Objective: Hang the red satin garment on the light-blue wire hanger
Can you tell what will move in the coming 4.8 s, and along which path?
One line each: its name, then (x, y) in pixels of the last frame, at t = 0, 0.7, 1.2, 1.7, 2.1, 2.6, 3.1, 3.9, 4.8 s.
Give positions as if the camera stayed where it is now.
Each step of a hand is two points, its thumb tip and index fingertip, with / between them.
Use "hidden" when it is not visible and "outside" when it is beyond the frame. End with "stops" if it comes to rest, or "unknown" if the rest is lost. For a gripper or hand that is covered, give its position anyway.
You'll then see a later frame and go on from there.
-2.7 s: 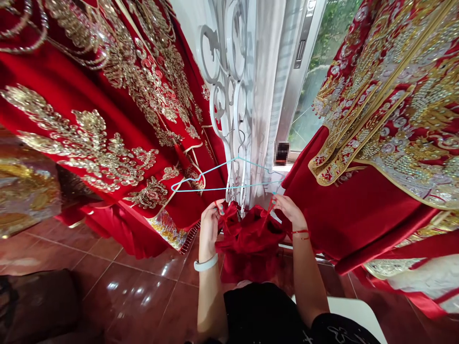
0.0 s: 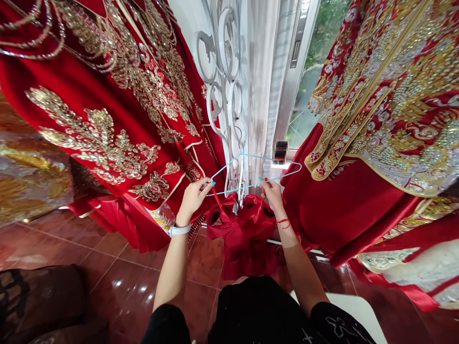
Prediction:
red satin garment: (244, 231) (249, 229) (248, 237) (254, 247) (256, 235) (254, 228) (251, 228) (246, 227) (244, 232)
light-blue wire hanger: (249, 173) (247, 173) (247, 171) (245, 173) (247, 175) (247, 173) (239, 174) stops
left hand: (214, 185)/(213, 189) (211, 185)/(210, 188) (214, 184)/(212, 188) (212, 187)/(211, 190) (213, 188)/(211, 192) (213, 188)/(211, 187) (227, 212)/(227, 204) (199, 228)/(202, 216) (180, 233)/(177, 225)
right hand: (261, 180)/(261, 183) (292, 177)/(292, 173) (283, 219)/(277, 214) (313, 230)/(299, 221) (303, 175)/(302, 170) (279, 164)/(279, 166) (274, 169)/(278, 169) (272, 168)/(278, 172) (273, 170)/(279, 174)

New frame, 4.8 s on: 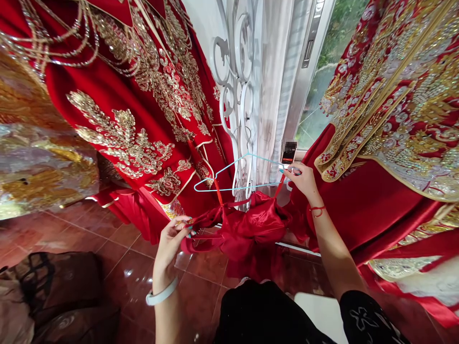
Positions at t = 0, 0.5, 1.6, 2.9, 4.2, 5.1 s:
red satin garment: (251, 229) (251, 230) (245, 223) (253, 229) (260, 227) (258, 222)
left hand: (190, 227)/(187, 219) (189, 206)/(157, 190) (217, 181)/(212, 166) (219, 189)/(212, 193) (223, 191)/(209, 194) (224, 190)/(217, 193)
right hand: (281, 169)/(287, 174) (282, 173)/(290, 178) (278, 172)/(286, 178) (306, 217)/(307, 221) (315, 166)/(317, 161) (292, 163)/(296, 144)

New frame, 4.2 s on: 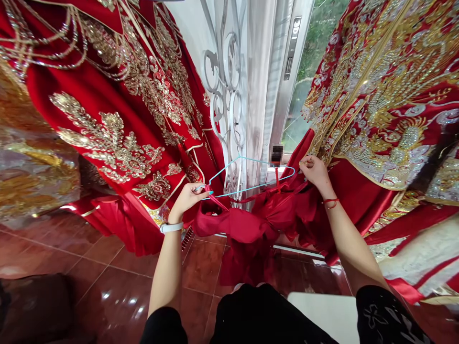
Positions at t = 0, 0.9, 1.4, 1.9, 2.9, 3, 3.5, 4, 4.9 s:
red satin garment: (251, 226) (249, 222) (245, 222) (241, 220) (240, 216) (241, 216) (245, 213) (249, 209) (250, 211)
left hand: (214, 193)/(200, 197) (215, 192)/(208, 196) (213, 190)/(201, 195) (193, 202)/(186, 192) (193, 211)/(193, 216) (191, 212)/(190, 218) (190, 196)/(192, 201) (207, 193)/(209, 191) (217, 189)/(215, 186)
right hand: (299, 167)/(300, 163) (278, 164)/(281, 147) (275, 181)/(281, 165) (267, 187)/(259, 179) (205, 195)/(206, 190) (207, 194)/(207, 192) (214, 197)/(212, 196) (214, 198)/(211, 197) (227, 192)/(220, 191)

